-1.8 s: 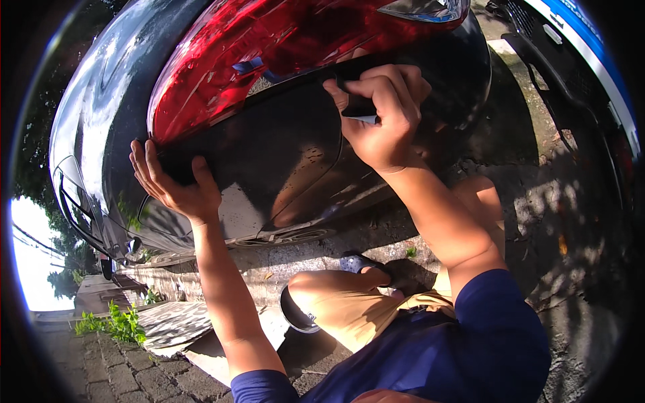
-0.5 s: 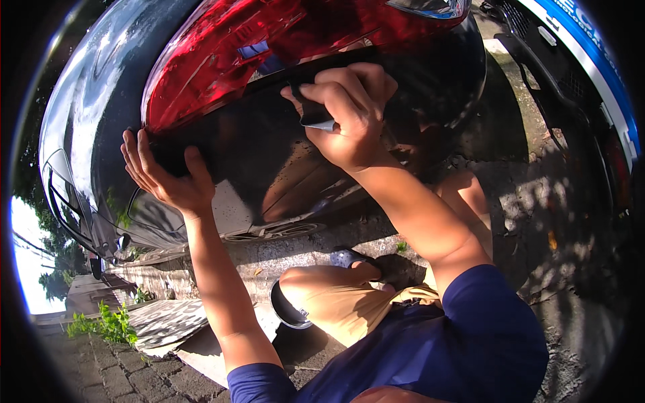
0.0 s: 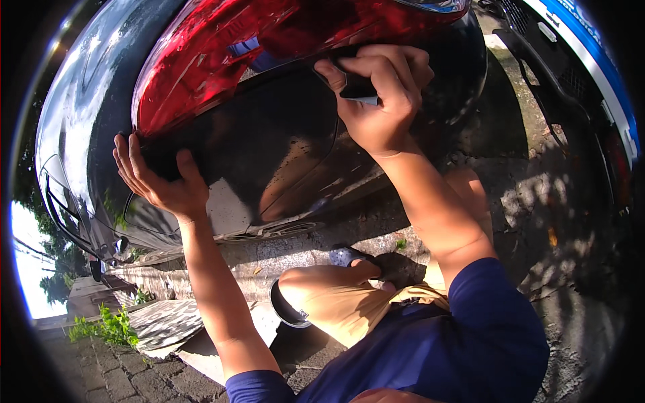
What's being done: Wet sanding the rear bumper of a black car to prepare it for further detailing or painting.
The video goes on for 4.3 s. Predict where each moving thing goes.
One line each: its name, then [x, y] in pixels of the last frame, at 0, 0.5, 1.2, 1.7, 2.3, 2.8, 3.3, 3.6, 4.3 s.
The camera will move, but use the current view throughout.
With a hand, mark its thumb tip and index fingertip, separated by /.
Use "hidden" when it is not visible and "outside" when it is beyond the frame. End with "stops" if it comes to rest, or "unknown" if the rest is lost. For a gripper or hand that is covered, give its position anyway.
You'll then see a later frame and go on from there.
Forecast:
small worn folded gray sandpaper: [359, 88] [345, 123] [371, 115] [353, 115] [354, 101] [352, 141] [349, 149] [353, 147] [362, 99]
left hand: [184, 142]/[131, 131] [222, 149]/[167, 132] [293, 147]/[268, 106] [256, 159]/[200, 138] [253, 164]/[195, 142] [253, 164]/[197, 142] unknown
right hand: [323, 97]/[337, 86] [321, 110]/[339, 108] [347, 105]/[364, 101] [321, 100]/[336, 98] [322, 97]/[343, 96] [325, 122]/[341, 121] [321, 124]/[335, 120] [321, 119]/[341, 121] [328, 81]/[350, 89]

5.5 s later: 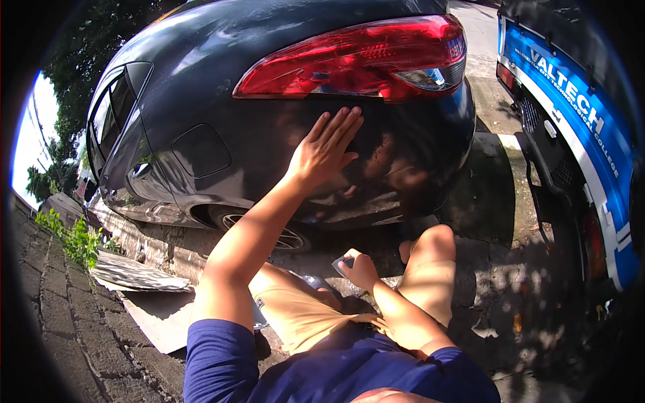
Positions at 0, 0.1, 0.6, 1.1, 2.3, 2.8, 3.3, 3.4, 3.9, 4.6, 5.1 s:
small worn folded gray sandpaper: [343, 265] [341, 267] [341, 264] [377, 121] [369, 115] [343, 112] [359, 213] [348, 232] [344, 230] [364, 130] [369, 116]
left hand: [354, 155]/[360, 118] [361, 147]/[361, 107] [303, 162]/[264, 138] [309, 263]/[304, 252] [342, 249]/[336, 241] [344, 249]/[338, 241] [340, 153]/[327, 115] [349, 146]/[338, 105] unknown
right hand: [340, 262]/[347, 257] [338, 265]/[344, 258] [337, 260]/[344, 254] [368, 121]/[380, 114] [357, 106]/[357, 103] [359, 114]/[349, 101] [349, 205]/[357, 201] [347, 229]/[352, 223] [343, 231]/[349, 222] [354, 122]/[362, 122] [355, 113]/[362, 115]

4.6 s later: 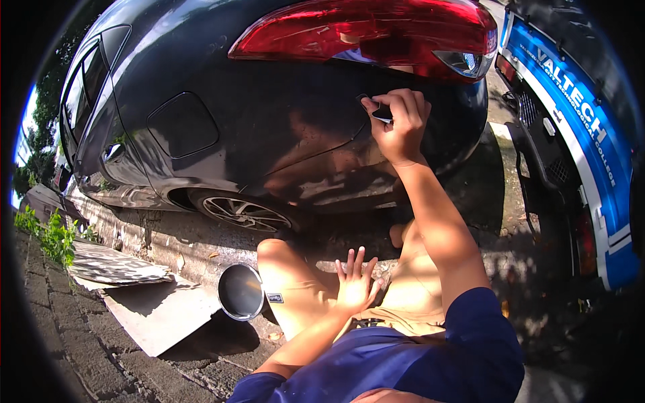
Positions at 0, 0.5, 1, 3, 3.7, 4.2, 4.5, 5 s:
small worn folded gray sandpaper: [378, 110] [388, 96] [378, 117] [405, 106] [394, 106] [365, 137] [372, 220] [361, 240]
left hand: [381, 279]/[372, 258] [380, 270]/[372, 259] [392, 280]/[384, 271] [389, 281]/[379, 275] [389, 281]/[379, 276] [381, 262]/[376, 252] [365, 149]/[368, 105] [337, 114]/[300, 80]
right hand: [366, 100]/[377, 101] [367, 90]/[378, 93] [361, 108]/[370, 111] [372, 98]/[380, 104] [368, 90]/[378, 94] [349, 120]/[355, 119] [370, 218]/[375, 219] [360, 235]/[358, 233]

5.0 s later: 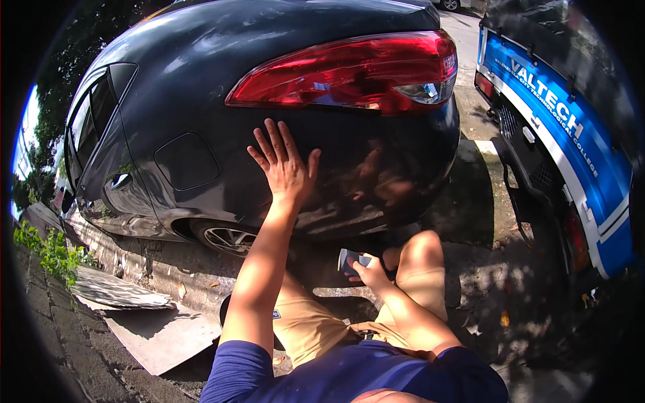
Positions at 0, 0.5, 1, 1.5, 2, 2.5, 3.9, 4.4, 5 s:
small worn folded gray sandpaper: [352, 263] [322, 247] [249, 319] [253, 316] hidden hidden hidden hidden hidden
gray sandpaper sheet with tan printed backing: hidden outside outside outside outside outside [397, 214] [347, 255] [350, 267]
left hand: [320, 148]/[286, 119] [307, 246]/[303, 240] [240, 319]/[231, 325] [276, 320]/[267, 322] [263, 312]/[257, 312] [238, 272]/[229, 267] [376, 230]/[354, 180] [308, 256]/[332, 242] [340, 275]/[326, 254]
right hand: [349, 258]/[348, 256] [333, 249]/[329, 230] outside outside outside outside [409, 224]/[415, 204] [375, 274]/[362, 260] [357, 266]/[362, 239]

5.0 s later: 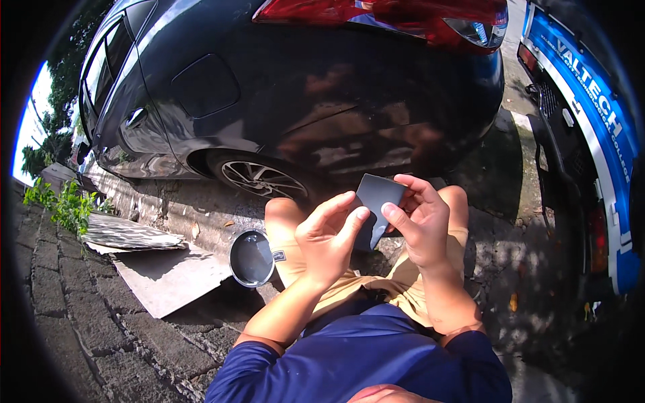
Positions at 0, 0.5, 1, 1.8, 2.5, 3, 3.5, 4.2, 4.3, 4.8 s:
gray sandpaper sheet with tan printed backing: [377, 206] [386, 209] [386, 211] [374, 195] [369, 195] [376, 195] [379, 191] [377, 193] [376, 192] [368, 186]
left hand: [364, 215]/[351, 189] [367, 221]/[364, 194] [367, 234]/[357, 207] [349, 208]/[343, 192] [342, 204]/[337, 189] [354, 201]/[348, 184] [356, 204]/[349, 185] [350, 202]/[344, 183] [350, 206]/[345, 188] [347, 201]/[340, 187]
right hand: [384, 207]/[393, 178] [399, 197]/[401, 174] [396, 186]/[392, 180] [367, 213]/[369, 210] [380, 204]/[378, 202] [406, 195]/[400, 187] [369, 220]/[371, 216] [360, 227]/[361, 223] [361, 226]/[361, 222] [362, 225]/[367, 214]

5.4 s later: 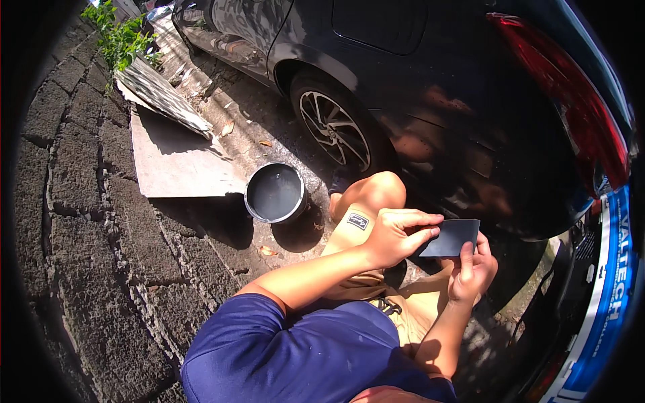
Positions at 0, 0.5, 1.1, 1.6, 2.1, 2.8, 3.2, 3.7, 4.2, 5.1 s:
gray sandpaper sheet with tan printed backing: [448, 238] [448, 229] [411, 216] [351, 215] [312, 210] [397, 232] [411, 259] hidden hidden hidden
small black water bucket: [275, 192] [275, 192] [275, 192] [273, 213] [282, 199] [356, 217] [382, 244] [377, 242] [391, 234] [391, 234]
left hand: [434, 231]/[440, 216] [428, 242]/[429, 236] [330, 173]/[323, 163] [256, 230]/[253, 229] [251, 192]/[250, 199] [323, 200]/[317, 208] [358, 226]/[346, 230] [356, 228]/[345, 222] [397, 216]/[401, 208] [375, 162]/[370, 152]
right hand: [469, 237]/[467, 230] [458, 234]/[460, 228] [415, 223]/[423, 189] [341, 219]/[340, 214] [306, 202]/[311, 197] [388, 229]/[396, 225] [404, 248]/[407, 251] [382, 234]/[384, 223] [395, 244]/[392, 245] [496, 141]/[496, 104]

